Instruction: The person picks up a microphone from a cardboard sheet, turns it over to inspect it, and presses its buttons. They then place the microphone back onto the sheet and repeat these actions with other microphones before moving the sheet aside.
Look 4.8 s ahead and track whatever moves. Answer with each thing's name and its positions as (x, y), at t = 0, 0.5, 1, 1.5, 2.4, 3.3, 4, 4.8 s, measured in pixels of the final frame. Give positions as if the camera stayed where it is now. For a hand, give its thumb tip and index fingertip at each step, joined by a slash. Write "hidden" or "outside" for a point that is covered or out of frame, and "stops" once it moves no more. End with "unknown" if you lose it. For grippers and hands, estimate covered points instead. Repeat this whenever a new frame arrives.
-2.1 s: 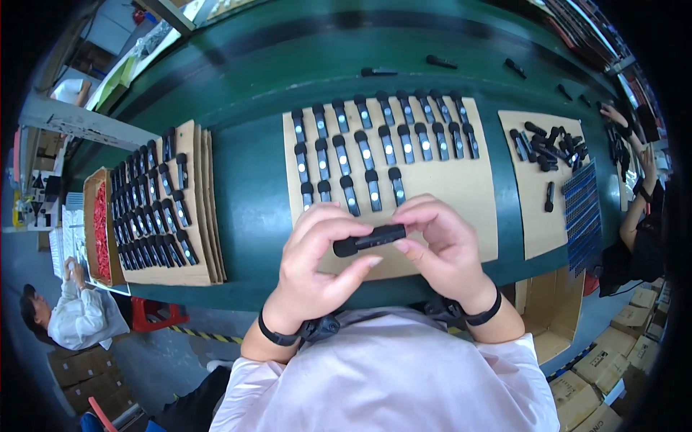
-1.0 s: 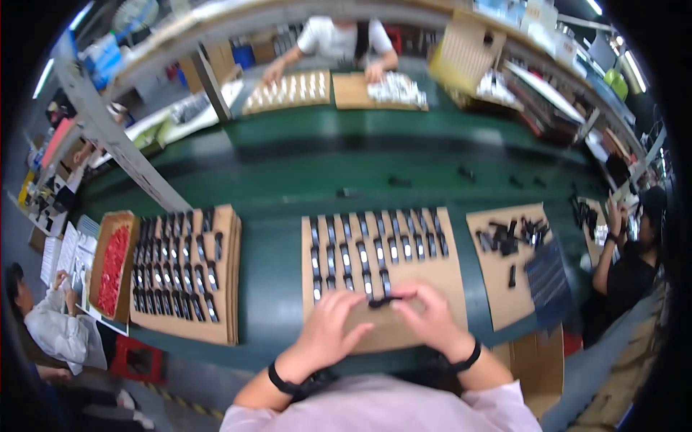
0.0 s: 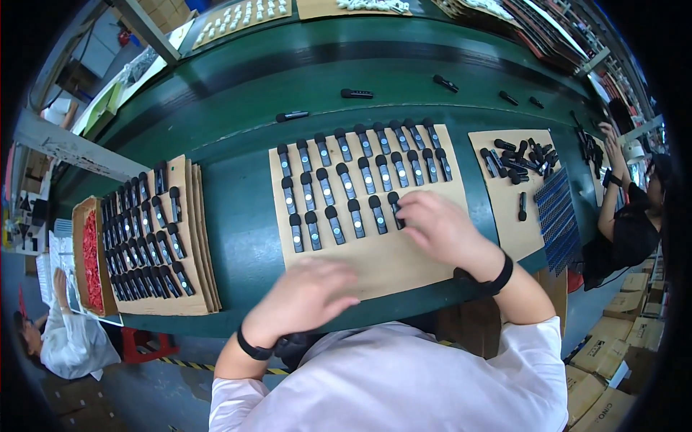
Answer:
black wireless microphone: (292, 116) (292, 116) (255, 110) (306, 211) (344, 238) (381, 231) (388, 251) (444, 209)
black wireless microphone: (357, 94) (341, 96) (326, 93) (393, 218) (416, 212) (413, 203) stops
left hand: (349, 296)/(349, 274) (255, 130)/(250, 120) (258, 123)/(253, 114) (285, 204)/(294, 199) (345, 249)/(342, 228) (361, 247)/(354, 218) (377, 265)/(377, 244) (366, 304)/(378, 275)
right hand: (411, 226)/(407, 216) (359, 102)/(357, 91) (333, 102)/(332, 91) (388, 234)/(384, 213) (427, 229)/(422, 207) (412, 252)/(408, 224) (401, 270)/(403, 236) (452, 228)/(452, 216)

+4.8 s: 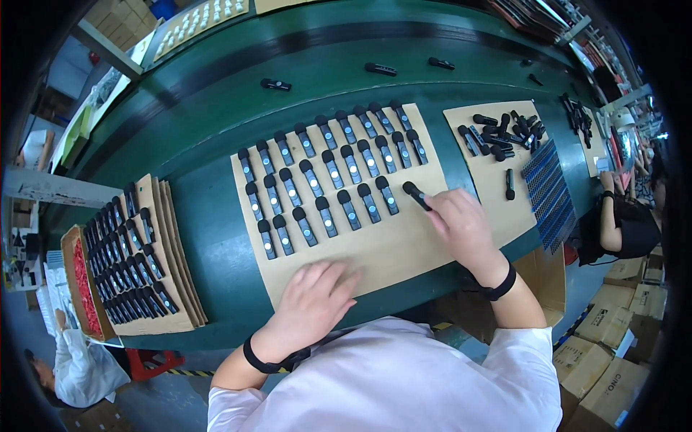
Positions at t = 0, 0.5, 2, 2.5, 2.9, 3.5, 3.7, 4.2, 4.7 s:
black wireless microphone: (418, 198) (405, 193) (401, 188) stops
black wireless microphone: (276, 84) (276, 84) (220, 105) (262, 198) (329, 249) (323, 240) (331, 237) (354, 233) (365, 237)
black wireless microphone: (381, 69) (381, 69) (320, 72) (390, 212) (390, 240) (393, 218) (421, 187) (419, 183) (412, 185)
left hand: (348, 304)/(356, 273) (343, 313)/(354, 285) (218, 114)/(216, 102) (257, 188)/(256, 173) (353, 250)/(351, 229) (352, 253)/(347, 224) (347, 248)/(343, 223) (352, 249)/(345, 222) (361, 258)/(353, 226)
right hand: (432, 215)/(431, 202) (420, 217)/(418, 207) (331, 85)/(331, 74) (387, 225)/(382, 200) (386, 251)/(385, 230) (404, 234)/(403, 217) (425, 199)/(433, 193) (425, 191)/(434, 183) (392, 246)/(387, 228)

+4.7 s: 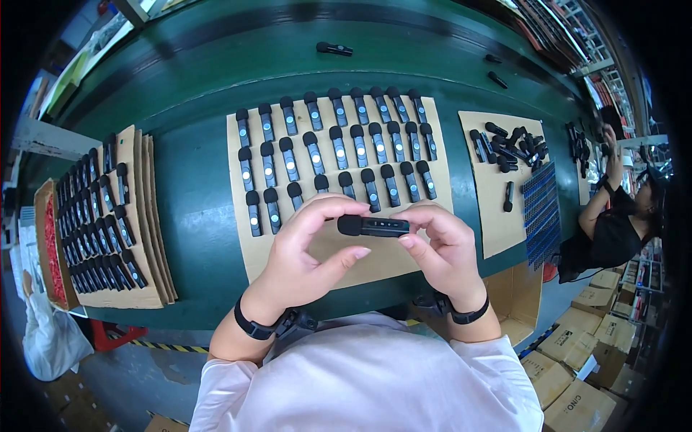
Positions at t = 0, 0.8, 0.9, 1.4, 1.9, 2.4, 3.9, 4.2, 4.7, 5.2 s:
black wireless microphone: (373, 227) (390, 230) (414, 214) (445, 200) (438, 181) stops
black wireless microphone: (334, 49) (334, 49) (334, 49) (334, 49) (334, 49) (334, 49) (198, 69) (266, 121) (354, 262) (335, 282)
black wireless microphone: (497, 79) (497, 79) (497, 79) (497, 79) (497, 79) (497, 79) (517, 159) (503, 195) (504, 187) (504, 187)
left hand: (364, 249)/(362, 213) (371, 251)/(374, 214) (373, 257)/(377, 216) (378, 288)/(387, 262) (375, 289)/(383, 265) (360, 298)/(374, 264) (187, 80)/(186, 73) (247, 139)/(241, 116) (338, 275)/(336, 257) (337, 295)/(323, 268)
right hand: (396, 241)/(393, 220) (407, 234)/(403, 211) (430, 222)/(427, 202) (453, 221)/(454, 211) (446, 206)/(447, 194) (472, 111)/(475, 97) (518, 177)/(523, 165) (508, 202)/(510, 188) (385, 271)/(381, 242) (353, 290)/(352, 263)

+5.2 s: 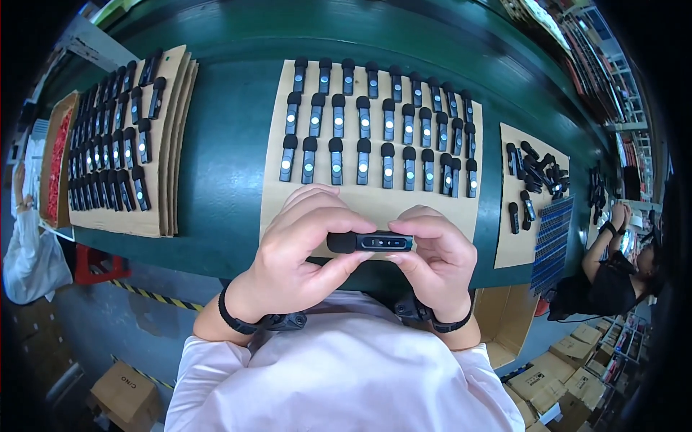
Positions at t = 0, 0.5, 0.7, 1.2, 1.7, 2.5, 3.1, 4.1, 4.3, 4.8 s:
black wireless microphone: (370, 242) (367, 241) (378, 244) (292, 223) (281, 219) (282, 198) stops
black wireless microphone: (514, 218) (514, 218) (514, 218) (514, 218) (514, 218) (513, 221) (409, 240) (362, 250) (357, 247) (318, 216)
left hand: (365, 258)/(361, 224) (375, 259)/(372, 230) (371, 253)/(379, 230) (286, 240)/(292, 224) (275, 247)/(280, 228) (275, 240)/(275, 214) (352, 253)/(363, 222) (350, 260)/(354, 236) (349, 257)/(350, 234) (288, 246)/(282, 223)
right hand: (383, 257)/(391, 226) (382, 252)/(389, 227) (382, 258)/(389, 231) (372, 259)/(369, 234) (373, 259)/(367, 238) (508, 221)/(515, 213) (421, 246)/(424, 225) (374, 263)/(381, 235) (375, 257)/(383, 232) (336, 239)/(334, 226)

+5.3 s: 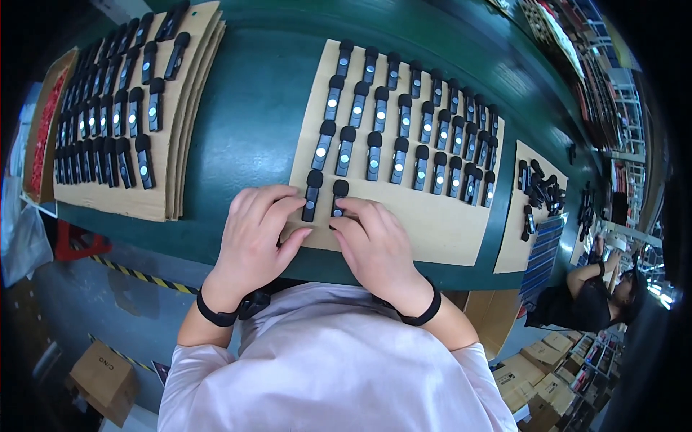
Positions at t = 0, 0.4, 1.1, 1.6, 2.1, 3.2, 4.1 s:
black wireless microphone: hidden hidden (512, 184) (413, 245) (401, 255) (386, 227) (374, 205)
left hand: (299, 231)/(300, 203) (290, 226)/(293, 202) (337, 226)/(344, 206) (380, 257)/(395, 229) (383, 263)/(392, 240) (351, 243)/(361, 213) (298, 211)/(303, 185)
right hand: (341, 237)/(335, 222) (418, 222)/(424, 204) (506, 199)/(513, 189) (413, 262)/(422, 233) (403, 266)/(416, 240) (387, 245)/(393, 228) (428, 238)/(434, 215)

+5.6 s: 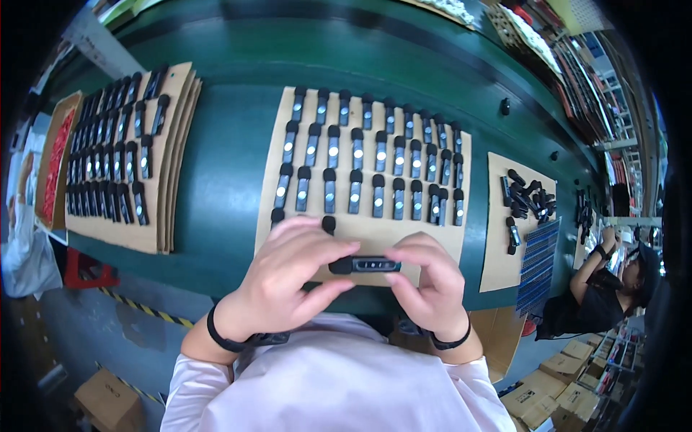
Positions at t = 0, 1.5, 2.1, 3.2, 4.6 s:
black wireless microphone: (365, 265) (362, 253) (351, 235) stops
black wireless microphone: (505, 107) (505, 107) (505, 107) (446, 71) (382, 268)
left hand: (342, 278)/(347, 247) (330, 264)/(332, 244) (279, 237)/(275, 218) (225, 206)/(227, 198) (344, 278)/(353, 256)
right hand: (384, 277)/(389, 253) (371, 269)/(376, 252) (357, 269)/(354, 258) (453, 81)/(445, 71) (378, 282)/(383, 253)

